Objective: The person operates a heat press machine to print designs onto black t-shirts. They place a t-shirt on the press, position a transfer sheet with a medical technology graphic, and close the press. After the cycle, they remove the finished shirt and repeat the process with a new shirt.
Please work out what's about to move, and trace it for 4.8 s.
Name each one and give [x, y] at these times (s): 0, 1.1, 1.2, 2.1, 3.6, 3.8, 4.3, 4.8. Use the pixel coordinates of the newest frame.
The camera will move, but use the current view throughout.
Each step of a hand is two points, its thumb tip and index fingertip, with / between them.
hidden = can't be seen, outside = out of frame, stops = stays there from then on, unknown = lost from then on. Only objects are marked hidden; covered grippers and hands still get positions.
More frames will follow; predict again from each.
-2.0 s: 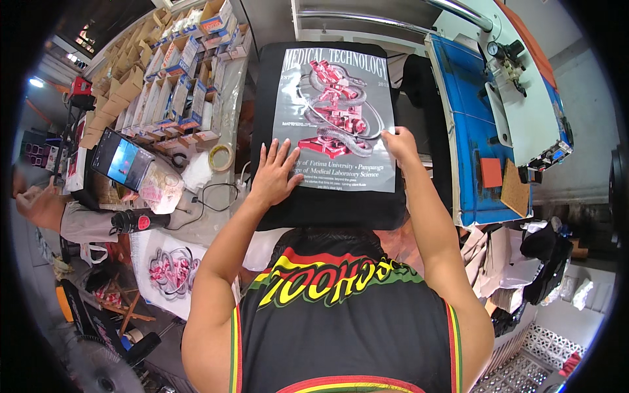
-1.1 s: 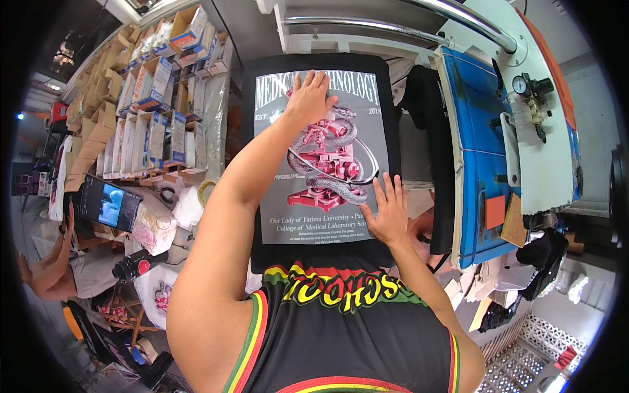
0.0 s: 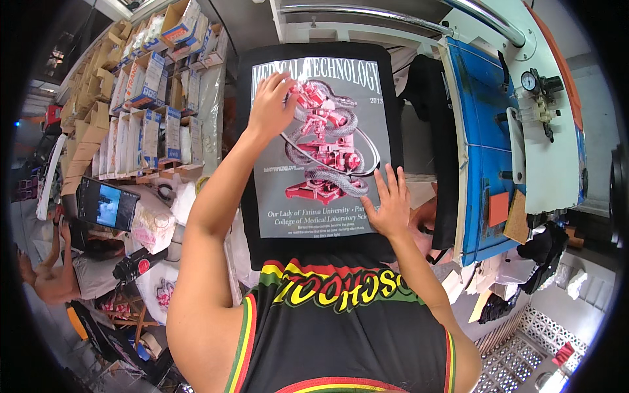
black t-shirt: [319, 157] [320, 187] [321, 191] [320, 155] stops
left hand: [296, 97]/[294, 84] [244, 258]/[248, 253] [234, 265]/[240, 260] [269, 207]/[267, 192] [292, 165]/[293, 147] [317, 99]/[317, 80] [317, 67]/[320, 66] [321, 33]/[318, 35]
right hand: [365, 198]/[378, 171] [408, 234]/[402, 230] [414, 244]/[407, 241] [384, 199]/[395, 184] [371, 209]/[382, 189] [371, 211]/[381, 191] [369, 218]/[380, 197] [370, 219]/[381, 198]

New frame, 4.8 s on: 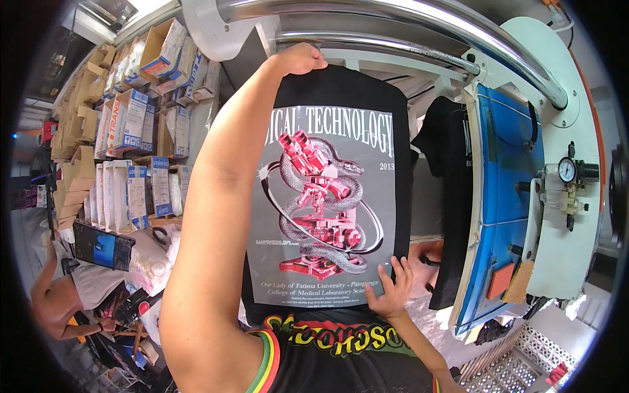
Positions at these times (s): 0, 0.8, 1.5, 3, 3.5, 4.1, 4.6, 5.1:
left hand: [325, 65]/[321, 66] [309, 135]/[312, 111] [279, 176]/[269, 148] [319, 183]/[320, 162] [323, 135]/[318, 109] [313, 125]/[312, 102] [223, 210]/[233, 215] [244, 269]/[233, 255]
right hand: [368, 286]/[381, 267] [368, 284]/[381, 264] [385, 273]/[404, 253] [342, 277]/[357, 249] [339, 286]/[354, 258] [341, 282]/[354, 256] [406, 231]/[418, 223] [395, 270]/[409, 257]

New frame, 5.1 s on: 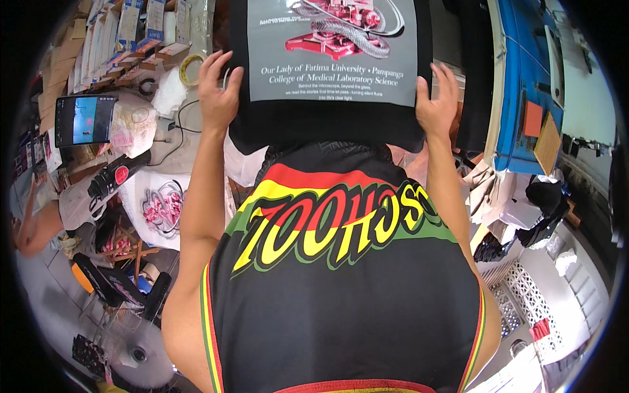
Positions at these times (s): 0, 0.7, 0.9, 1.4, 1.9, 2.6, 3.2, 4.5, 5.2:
black t-shirt: [330, 49] [330, 49] [330, 49] [330, 38] [326, 27] [331, 31] [321, 31] [331, 13] [331, 13]
left hand: [240, 70]/[230, 55] [261, 72]/[248, 55] [261, 72]/[247, 54] [213, 75]/[217, 73] [215, 92]/[213, 67] [225, 78]/[233, 66] outside [273, 67]/[270, 40] [259, 33]/[255, 24]
right hand: [420, 79]/[434, 67] [402, 77]/[411, 64] [402, 77]/[413, 64] [444, 85]/[443, 80] [439, 81]/[434, 74] [429, 73]/[420, 71] outside [386, 72]/[401, 43] [410, 41]/[422, 30]

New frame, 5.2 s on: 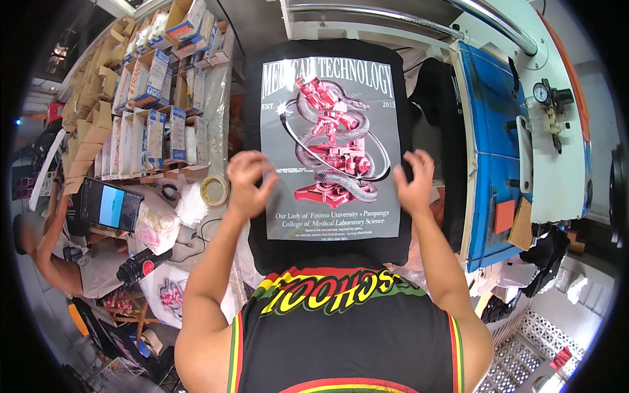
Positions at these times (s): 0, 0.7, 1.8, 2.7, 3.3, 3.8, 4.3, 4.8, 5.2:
black t-shirt: [329, 155] [322, 155] [332, 157] [332, 184] stops
blue and white heat press head: [514, 153] [514, 153] [514, 153] [514, 153] [514, 153] [514, 158] [508, 146] [427, 162] [338, 183]
left hand: [270, 175]/[266, 166] [221, 89]/[228, 86] [220, 93]/[226, 93] [282, 214]/[278, 206] [302, 224]/[304, 218] [323, 235]/[327, 232] [281, 272]/[285, 269] [285, 299]/[283, 292] [271, 294]/[265, 286]
right hand: [395, 170]/[406, 155] [424, 88]/[421, 88] [429, 86]/[422, 87] [373, 220]/[385, 206] [374, 216]/[384, 203] [531, 213]/[538, 213] [530, 197]/[536, 196] [449, 233]/[504, 232] [347, 247]/[415, 258]

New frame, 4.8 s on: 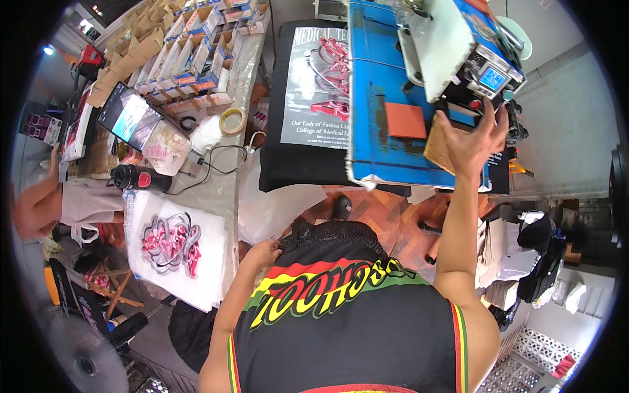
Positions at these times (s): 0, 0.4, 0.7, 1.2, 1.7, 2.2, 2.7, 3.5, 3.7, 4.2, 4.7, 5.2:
blue and white heat press head: [418, 84] [353, 78] [347, 85] [356, 96] stops
black printed t-shirt: [499, 162] [499, 162] [499, 162] [478, 128] [477, 129] [552, 259] outside [431, 386] [427, 392] stops
translucent transfer film sheet: hidden hidden hidden hidden hidden outside outside outside outside outside outside [293, 385]
left hand: [279, 251]/[278, 245] [263, 247]/[258, 240] [269, 272]/[267, 269] [356, 228]/[352, 220] [425, 181]/[422, 184] [446, 292]/[446, 289] unknown
right hand: [443, 115]/[483, 97] [361, 95]/[409, 50] [346, 92]/[388, 47] [483, 171]/[491, 167] [514, 169]/[511, 166] unknown

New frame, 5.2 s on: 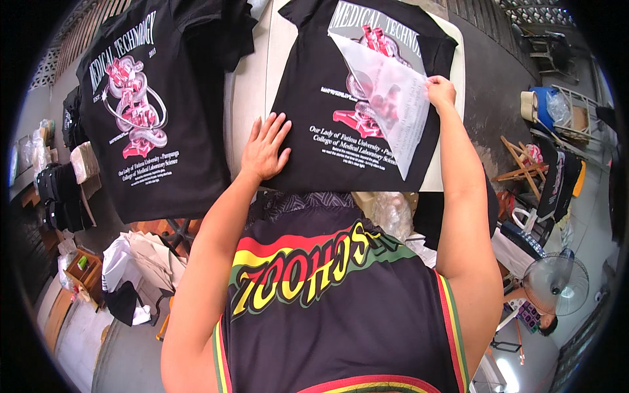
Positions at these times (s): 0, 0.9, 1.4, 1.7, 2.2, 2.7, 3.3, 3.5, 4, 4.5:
translucent transfer film sheet: [391, 86] [463, 99] [495, 134] [494, 191] [355, 305] [350, 319] [360, 299] [361, 301] [370, 289] [370, 289]
right hand: [427, 83]/[427, 81] [527, 136]/[527, 137] [543, 188]/[548, 188] [499, 263]/[501, 262] [312, 309]/[304, 309] [318, 314]/[309, 312] [366, 282]/[366, 288] [378, 277]/[379, 281] [367, 289]/[369, 286] [286, 293]/[287, 290]

